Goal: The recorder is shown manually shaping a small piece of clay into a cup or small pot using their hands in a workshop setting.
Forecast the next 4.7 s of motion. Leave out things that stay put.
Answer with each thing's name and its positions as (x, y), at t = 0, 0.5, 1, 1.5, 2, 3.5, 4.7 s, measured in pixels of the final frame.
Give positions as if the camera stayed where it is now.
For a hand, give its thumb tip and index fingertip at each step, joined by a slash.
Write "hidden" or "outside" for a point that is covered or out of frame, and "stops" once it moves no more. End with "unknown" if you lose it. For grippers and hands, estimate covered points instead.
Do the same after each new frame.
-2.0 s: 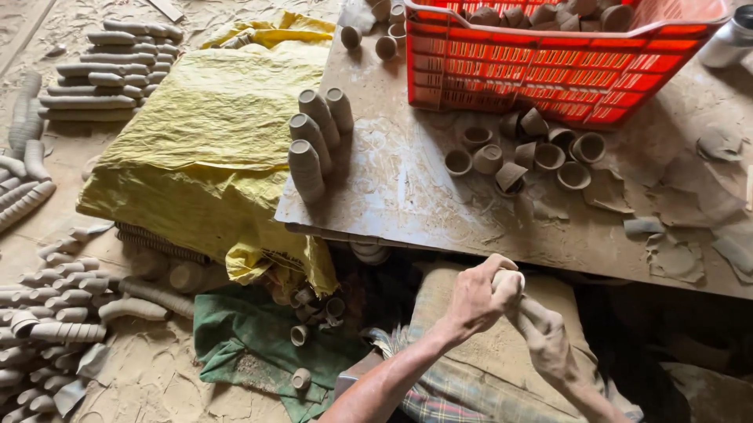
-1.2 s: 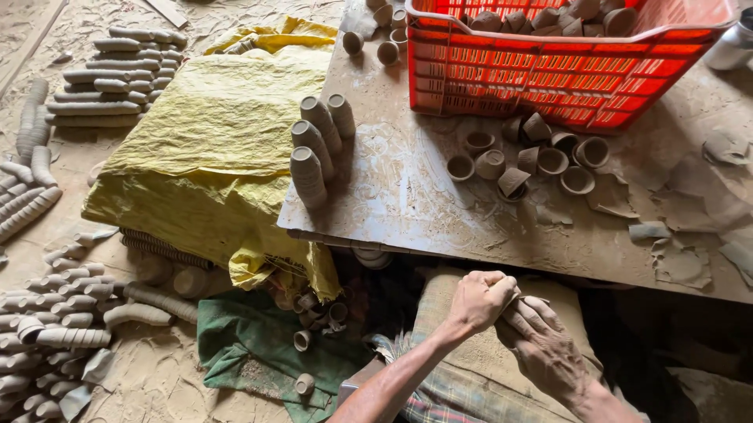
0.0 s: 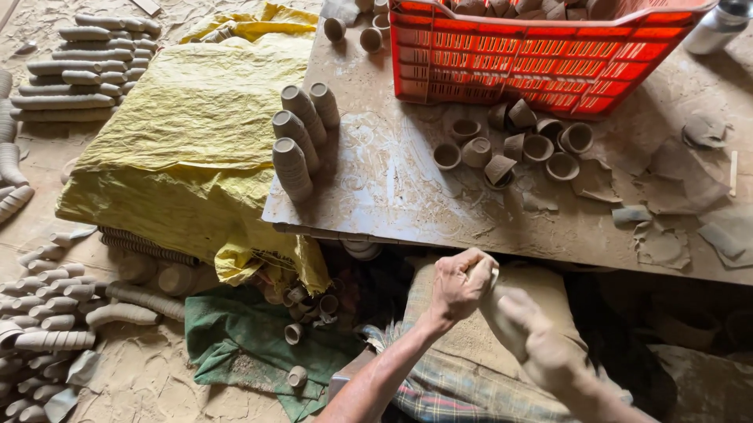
dusty piece of sandpaper: (506, 317) (504, 311) (511, 318) (510, 323) (501, 309) (502, 308) (515, 298)
left hand: (487, 260)/(492, 268) (484, 263)/(491, 265) (500, 285)/(506, 274) (490, 272)/(499, 271) (484, 261)/(497, 274) (470, 252)/(489, 272) (549, 291)/(546, 281)
right hand: (489, 315)/(477, 303) (505, 295)/(486, 287) (495, 304)/(482, 297) (497, 308)/(480, 297) (501, 314)/(484, 302) (490, 316)/(471, 293) (406, 269)/(388, 246)

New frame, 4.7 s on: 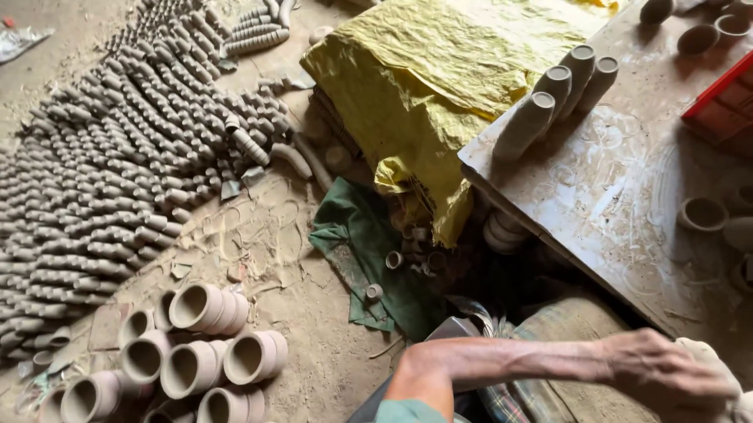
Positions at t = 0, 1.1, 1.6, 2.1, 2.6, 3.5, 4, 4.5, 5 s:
small clay cup: hidden (734, 294) (697, 366) (719, 360) (711, 330) (703, 105) (595, 27) (595, 21) (623, 28)
small clay cup: (702, 215) (702, 215) (702, 215) (702, 215) (702, 215) (702, 215) (702, 215) (702, 215) (709, 172)
dusty piece of sandpaper: (709, 363) (693, 357) (727, 410) outside (651, 358) (718, 419) outside (704, 422) (720, 415)
left hand: (708, 381)/(712, 369) (653, 255)/(671, 294) (665, 341)/(648, 396) (663, 322)/(666, 369) (657, 311)/(656, 327) (655, 115)/(675, 107) (554, 42)/(573, 35) (559, 38)/(578, 28) (665, 199)/(693, 167)
right hand: (586, 250)/(582, 217) (684, 379)/(681, 365) outside/(694, 404) outside (598, 363)/(614, 336) outside/(725, 397) outside/(709, 411) outside/(712, 409) outside/(729, 399)

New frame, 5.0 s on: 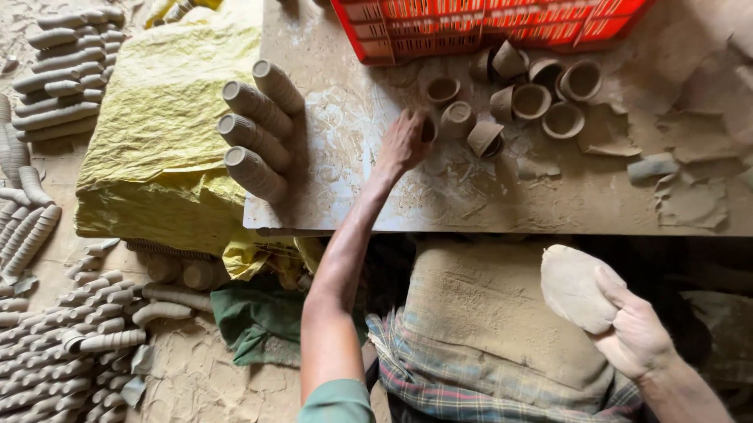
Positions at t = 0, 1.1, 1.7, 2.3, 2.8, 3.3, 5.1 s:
small clay cup: (422, 127) (468, 286) (504, 289) (507, 286) (510, 286) (517, 291) (502, 290)
dusty piece of sandpaper: (579, 287) (564, 300) (573, 299) (568, 298) (566, 298) (556, 295) (564, 292)
left hand: (437, 143)/(430, 109) (434, 245)/(488, 253) (484, 285)/(502, 259) (513, 308)/(495, 254) (520, 307)/(502, 257) (514, 290)/(519, 262) (518, 263)/(522, 259)
right hand: (606, 273)/(578, 265) (588, 288)/(560, 273) (602, 285)/(574, 271) (595, 284)/(565, 273) (595, 285)/(564, 273) (581, 280)/(552, 270) (557, 264)/(555, 262)

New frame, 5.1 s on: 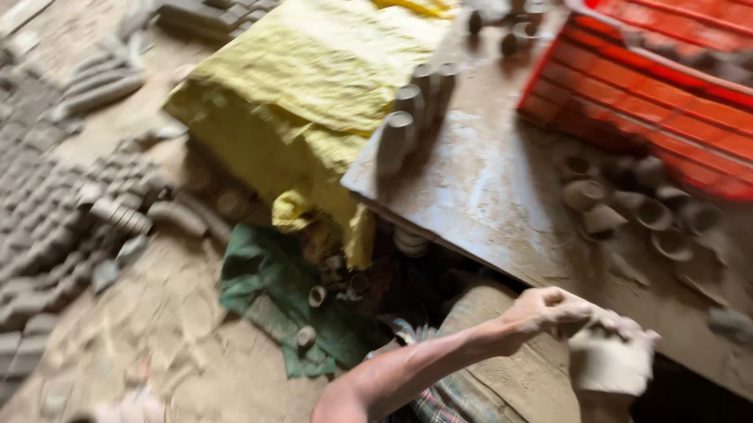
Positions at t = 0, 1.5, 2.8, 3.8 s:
dusty piece of sandpaper: (609, 361) (617, 363) (614, 349) (622, 343)
left hand: (588, 308)/(584, 312) (600, 333)/(590, 342) (598, 329)/(598, 322) (621, 353)/(627, 348)
right hand: (611, 333)/(611, 330) (645, 359)/(608, 338) (618, 322)/(598, 296) (676, 299)/(640, 276)

